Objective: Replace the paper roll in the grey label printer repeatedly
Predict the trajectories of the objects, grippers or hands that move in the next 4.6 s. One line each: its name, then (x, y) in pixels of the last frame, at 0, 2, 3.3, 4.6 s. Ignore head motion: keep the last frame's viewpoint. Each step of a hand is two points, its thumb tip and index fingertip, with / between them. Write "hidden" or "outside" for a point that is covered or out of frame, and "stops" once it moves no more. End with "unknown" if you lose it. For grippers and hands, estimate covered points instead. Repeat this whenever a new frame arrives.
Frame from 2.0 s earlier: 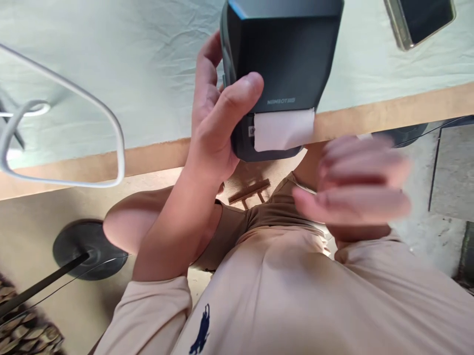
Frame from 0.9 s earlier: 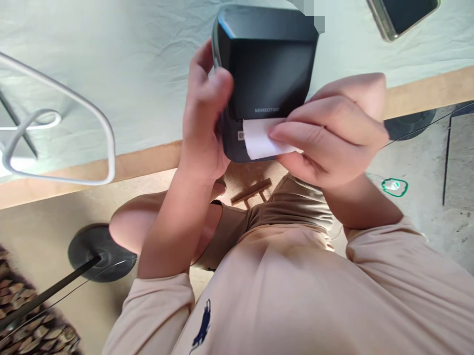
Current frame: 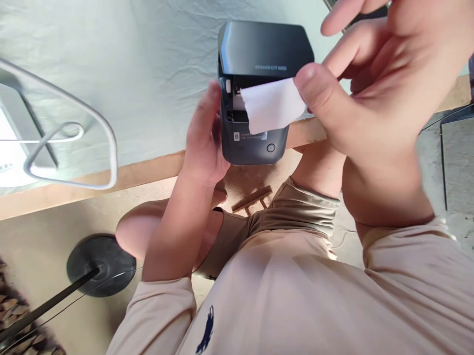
grey label printer: (261, 91) (229, 74) (224, 84) (251, 85)
thin paper roll with wide black core: (268, 105) hidden (318, 54) (318, 54)
thick paper roll with narrow core: hidden (276, 91) (337, 81) (331, 126)
left hand: (208, 71)/(239, 92) (195, 77)/(227, 73) (188, 82)/(217, 84) (226, 75)/(237, 81)

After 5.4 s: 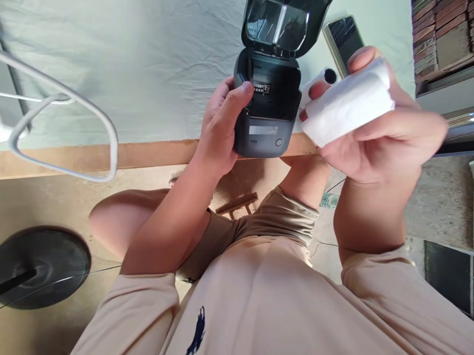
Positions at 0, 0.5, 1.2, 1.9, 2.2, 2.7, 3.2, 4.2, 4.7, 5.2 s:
grey label printer: (270, 87) (269, 86) (269, 85) (269, 77) (271, 77) (268, 70) (250, 67) (247, 69) (258, 87) (263, 88)
thick paper roll with narrow core: (348, 103) (344, 98) (323, 66) (268, 96) (271, 105) (263, 99) (250, 107) (258, 108) (263, 126) (259, 102)
left hand: (249, 75)/(257, 88) (251, 73)/(256, 87) (253, 72)/(258, 83) (247, 69)/(253, 92) (265, 106)/(246, 56) (261, 113)/(244, 45) (264, 112)/(227, 44) (252, 101)/(225, 60) (255, 89)/(229, 63) (233, 55)/(242, 64)
right hand: (351, 124)/(352, 66) (334, 120)/(348, 83) (313, 101)/(311, 19) (272, 111)/(272, 109) (282, 141)/(274, 125) (349, 204)/(343, 191) (257, 112)/(261, 63) (264, 133)/(273, 62) (267, 127)/(262, 79) (284, 64)/(307, 21)

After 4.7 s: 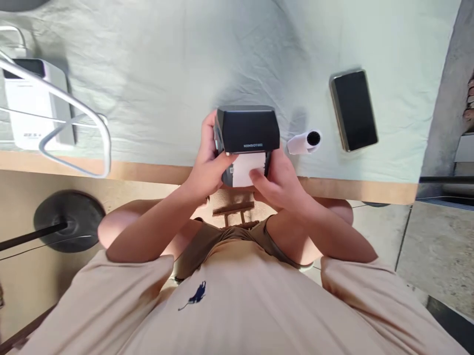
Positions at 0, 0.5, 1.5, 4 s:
grey label printer: (247, 140) (246, 148) (251, 137) (241, 150)
thick paper roll with narrow core: (248, 169) (245, 157) (249, 140) (240, 179)
left hand: (239, 148)/(226, 117) (217, 132)/(233, 123) (231, 143)/(234, 123) (213, 127)/(237, 125)
right hand: (251, 170)/(253, 131) (267, 131)/(285, 109) (250, 150)/(243, 126) (247, 153)/(256, 110)

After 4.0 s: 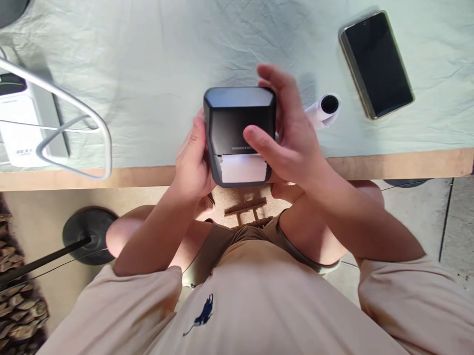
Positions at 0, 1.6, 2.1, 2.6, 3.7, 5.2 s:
grey label printer: (240, 133) (246, 117) (250, 117) hidden (242, 125) (245, 134)
thin paper roll with wide black core: (322, 110) (322, 110) (322, 110) (301, 122) (271, 125) (249, 161)
thick paper roll with narrow core: (243, 169) (399, 49) (347, 67) stops
left hand: (201, 107)/(231, 104) (215, 116)/(239, 109) (218, 118)/(240, 107) unknown

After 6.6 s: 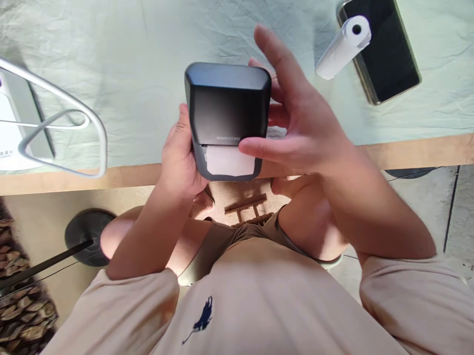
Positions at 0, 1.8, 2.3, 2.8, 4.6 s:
grey label printer: (228, 118) (232, 99) (233, 98) (234, 104) (229, 120)
thin paper roll with wide black core: (230, 160) (282, 97) stops
thick paper roll with narrow core: (343, 47) (343, 47) (340, 42) (274, 65) (233, 160)
left hand: (186, 93)/(221, 104) (205, 112)/(226, 107) (213, 118)/(227, 108) (219, 114)/(233, 103) (216, 119)/(227, 106)
right hand: (238, 147)/(239, 36) (283, 111)/(295, 62) (317, 71)/(334, 13) (283, 98)/(268, 81) (240, 126)/(229, 103)

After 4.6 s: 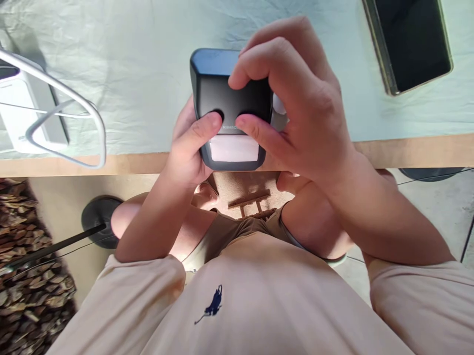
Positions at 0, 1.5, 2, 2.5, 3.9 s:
grey label printer: (231, 106) (245, 90) (242, 94) (229, 91) (237, 109)
thin paper roll with wide black core: (278, 105) (278, 105) (278, 105) (278, 105) (257, 100)
thick paper roll with narrow core: (233, 149) (248, 128) (288, 82) (329, 34) hidden
left hand: (217, 104)/(230, 92) (221, 108)/(237, 93) (209, 95)/(235, 99) (194, 86)/(230, 80) (219, 110)/(235, 90)
right hand: (241, 112)/(231, 88) (262, 114)/(258, 97) unknown

